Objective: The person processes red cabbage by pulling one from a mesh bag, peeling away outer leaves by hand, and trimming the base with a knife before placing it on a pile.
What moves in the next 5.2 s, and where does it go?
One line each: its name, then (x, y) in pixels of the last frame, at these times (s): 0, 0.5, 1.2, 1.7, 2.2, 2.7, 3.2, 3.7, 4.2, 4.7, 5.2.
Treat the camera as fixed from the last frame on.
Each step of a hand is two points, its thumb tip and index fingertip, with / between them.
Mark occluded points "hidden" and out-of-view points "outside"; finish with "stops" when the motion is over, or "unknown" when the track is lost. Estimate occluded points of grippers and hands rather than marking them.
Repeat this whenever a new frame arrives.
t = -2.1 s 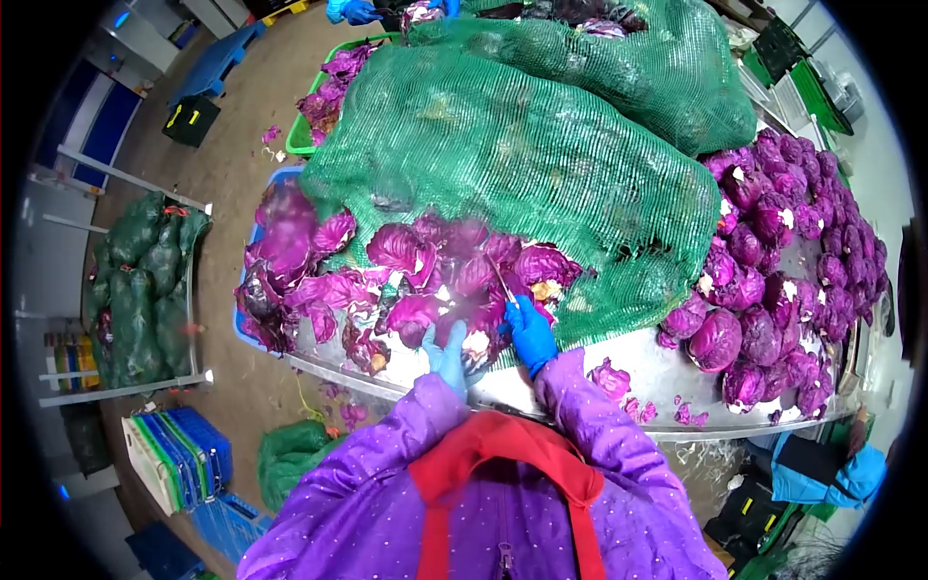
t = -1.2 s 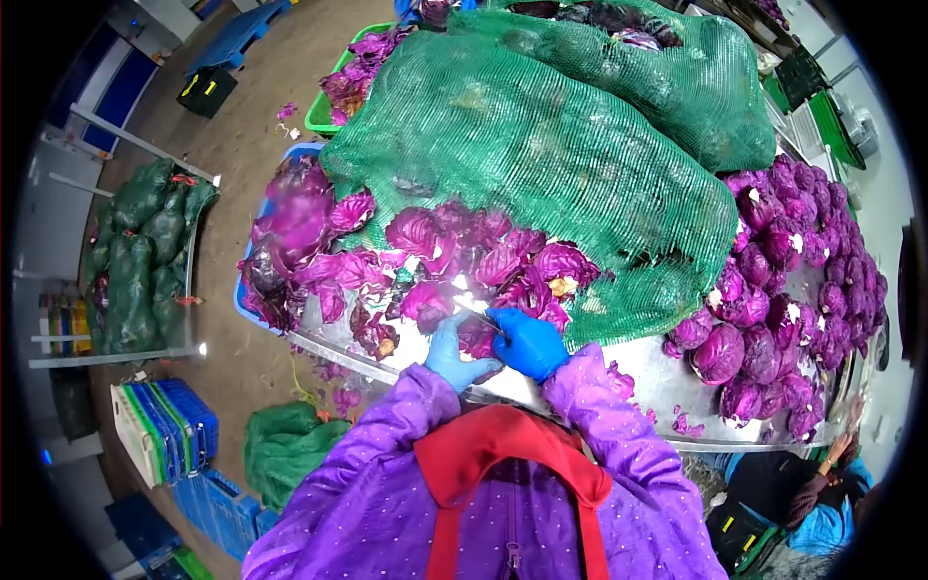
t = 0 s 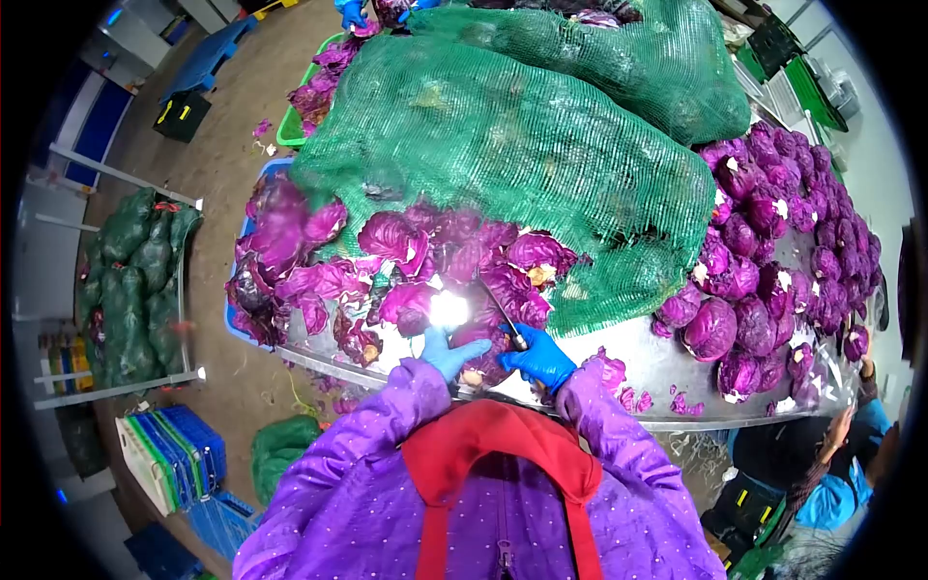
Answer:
red cabbage head: (483, 352) (485, 337) (494, 331) (491, 328) (489, 326) (492, 335) (501, 339) (488, 351) (486, 360) (481, 334) (486, 332)
small knife: (503, 315) (519, 289) (514, 303) (535, 291) (518, 302) (528, 288) (521, 319) (523, 328) (519, 328) (503, 324) (515, 316)
left hand: (483, 342)/(463, 322) (492, 327)/(467, 315) (477, 303)/(465, 315) (475, 311)/(463, 319) (514, 341)/(476, 303) (505, 362)/(474, 311) (513, 370)/(490, 307) (503, 366)/(480, 318) (497, 379)/(485, 330) (493, 359)/(478, 305) (500, 356)/(480, 307)
right hand: (497, 360)/(501, 327) (508, 329)/(503, 299) (514, 339)/(523, 305) (539, 313)/(536, 301) (517, 334)/(520, 313) (522, 325)/(521, 295) (522, 348)/(521, 319) (523, 351)/(517, 331) (521, 356)/(518, 343) (499, 349)/(506, 317) (513, 338)/(513, 327)

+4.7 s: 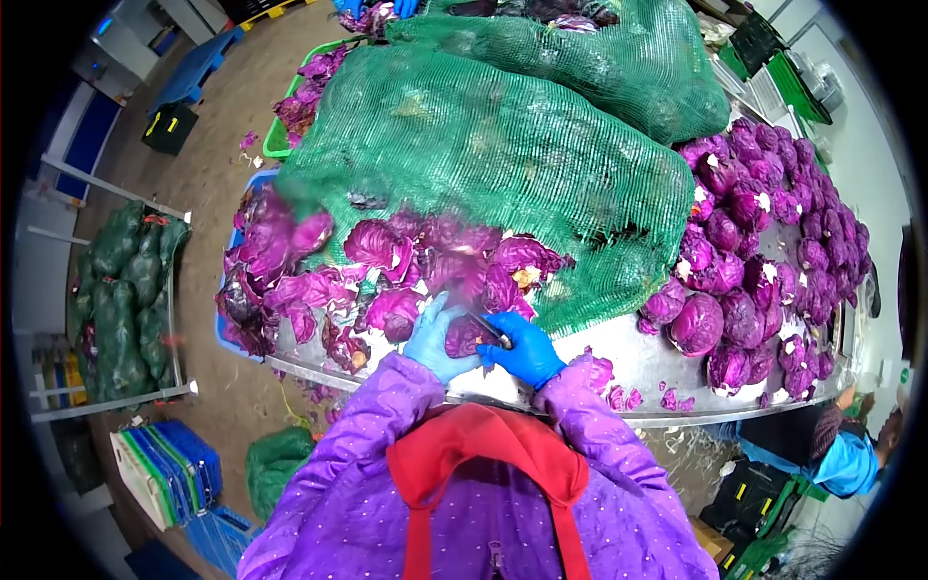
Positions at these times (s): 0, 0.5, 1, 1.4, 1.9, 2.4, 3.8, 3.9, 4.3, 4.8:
red cabbage head: (465, 336) (471, 335) (450, 352) (454, 342) (435, 356) (423, 345) (415, 311) (396, 305) (411, 312) (439, 328)
small knife: (487, 326) (499, 318) (518, 309) (477, 313) (472, 310) (536, 259) (514, 287) (531, 283) (489, 280) (491, 284)
left hand: (479, 361)/(462, 309) (486, 358)/(464, 310) (457, 376)/(447, 327) (473, 367)/(455, 321) (451, 381)/(409, 331) (422, 355)/(396, 314) (364, 315)/(402, 284) (350, 306)/(404, 279) (390, 304)/(444, 291) (423, 323)/(416, 293)
right hand: (484, 350)/(490, 320) (498, 340)/(498, 329) (510, 328)/(515, 318) (470, 336)/(486, 301) (463, 338)/(464, 324) (511, 291)/(518, 293) (499, 307)/(504, 295) (514, 304)/(520, 284) (475, 331)/(472, 270) (474, 330)/(479, 286)

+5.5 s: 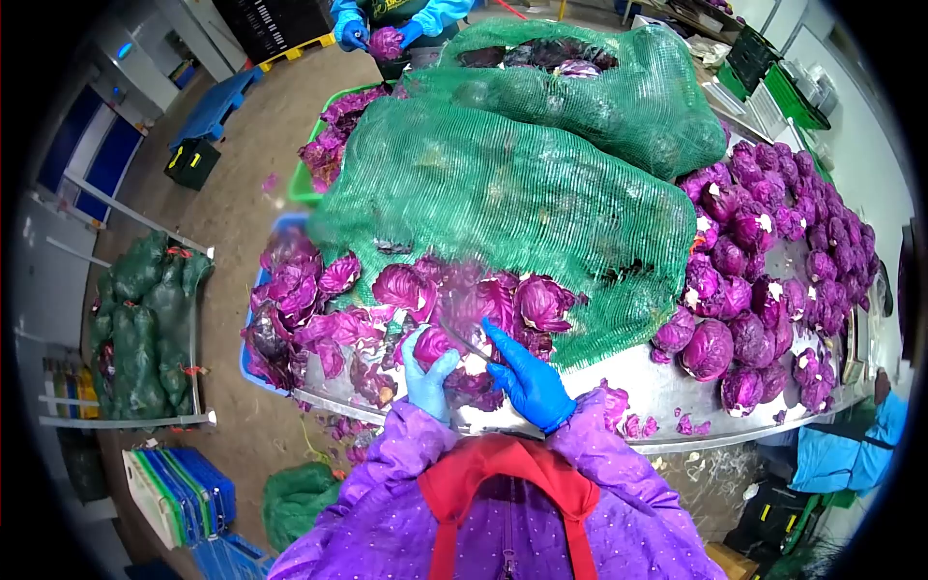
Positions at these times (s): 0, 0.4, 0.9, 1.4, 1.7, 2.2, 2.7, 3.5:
red cabbage head: (454, 360) (461, 371) (459, 358) (456, 368) (448, 362) (470, 368) (498, 401) (493, 367)
small knife: (471, 347) (562, 333) (509, 355) (533, 335) (549, 307) (508, 330) (572, 272) (541, 361)
left hand: (453, 355)/(427, 328) (421, 380)/(434, 355) (449, 371)/(422, 328) (454, 381)/(431, 333) (414, 366)/(438, 329) (436, 357)/(468, 339) (463, 388)/(504, 367) (494, 373)/(484, 322)
right hand: (493, 371)/(494, 327) (567, 308)/(556, 312) (487, 351)/(485, 320) (512, 343)/(513, 325) (528, 327)/(550, 274) (506, 354)/(499, 332) (572, 306)/(576, 277) (526, 385)/(528, 331)

